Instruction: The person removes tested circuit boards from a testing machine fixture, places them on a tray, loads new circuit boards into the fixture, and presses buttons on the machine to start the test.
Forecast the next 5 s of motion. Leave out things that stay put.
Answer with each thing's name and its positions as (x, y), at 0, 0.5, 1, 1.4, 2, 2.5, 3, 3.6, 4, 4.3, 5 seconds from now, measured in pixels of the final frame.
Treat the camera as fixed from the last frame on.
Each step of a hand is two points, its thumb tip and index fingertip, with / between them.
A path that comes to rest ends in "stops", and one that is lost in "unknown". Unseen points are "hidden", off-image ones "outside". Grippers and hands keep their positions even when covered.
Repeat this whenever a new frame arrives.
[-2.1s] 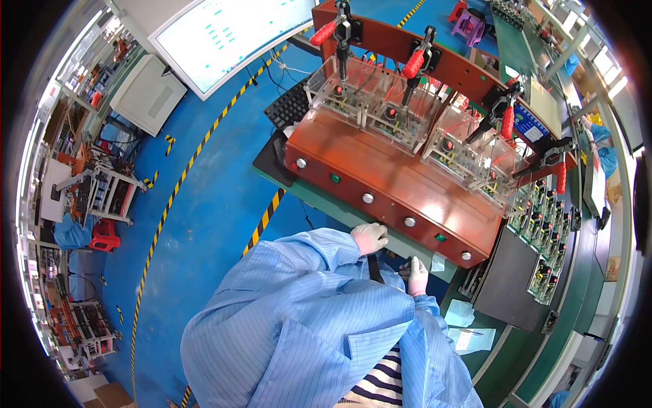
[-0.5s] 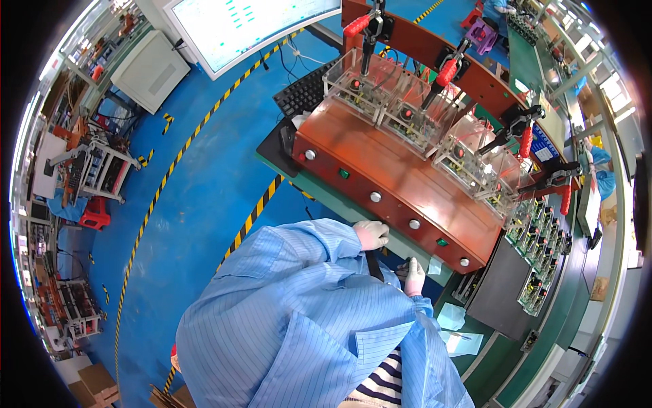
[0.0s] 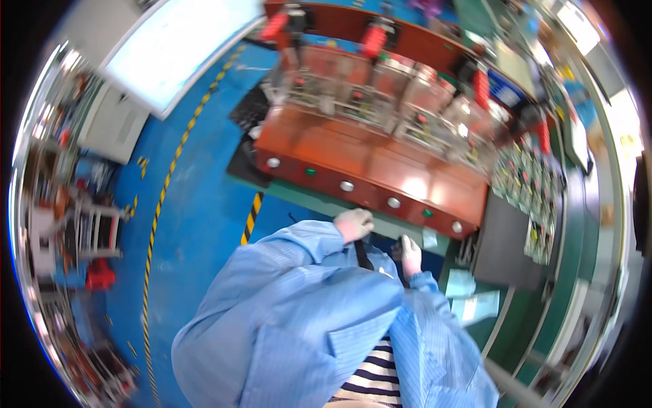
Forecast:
left hand: (371, 225)/(367, 222) (364, 220)/(358, 217) (364, 221)/(359, 218) (361, 224)/(359, 220) (360, 223)/(359, 218) (362, 224)/(359, 219) (371, 229)/(369, 224) (345, 229)/(342, 214) (346, 229)/(343, 216) (346, 230)/(345, 216) (339, 226)/(337, 211)
right hand: (404, 235)/(397, 243) (396, 238)/(388, 245) (428, 279)/(420, 279) (410, 326)/(413, 336) (412, 324)/(417, 334) (411, 325)/(416, 335) (419, 327)/(428, 330) (421, 334)/(426, 338) (421, 338)/(423, 348) (423, 335)/(425, 344) (415, 329)/(423, 337)

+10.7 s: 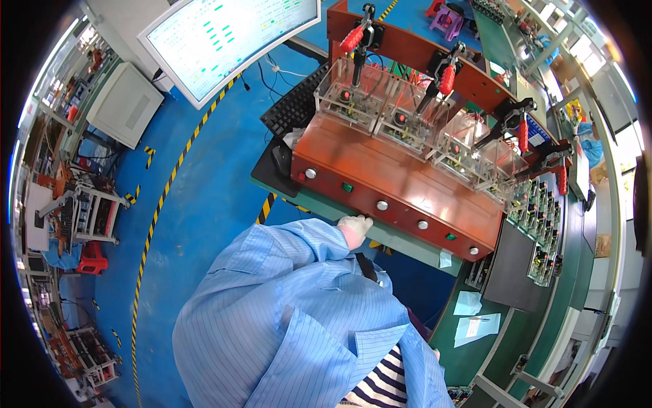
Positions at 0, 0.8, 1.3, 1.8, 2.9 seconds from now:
left hand: (362, 237)/(365, 223) (363, 237)/(365, 224) (362, 237)/(364, 224) (352, 230)/(351, 225) (350, 194)/(352, 170)
right hand: (421, 343)/(423, 347) (425, 343)/(428, 347) (426, 331)/(425, 333) (406, 240)/(403, 245) (346, 52)/(347, 30)

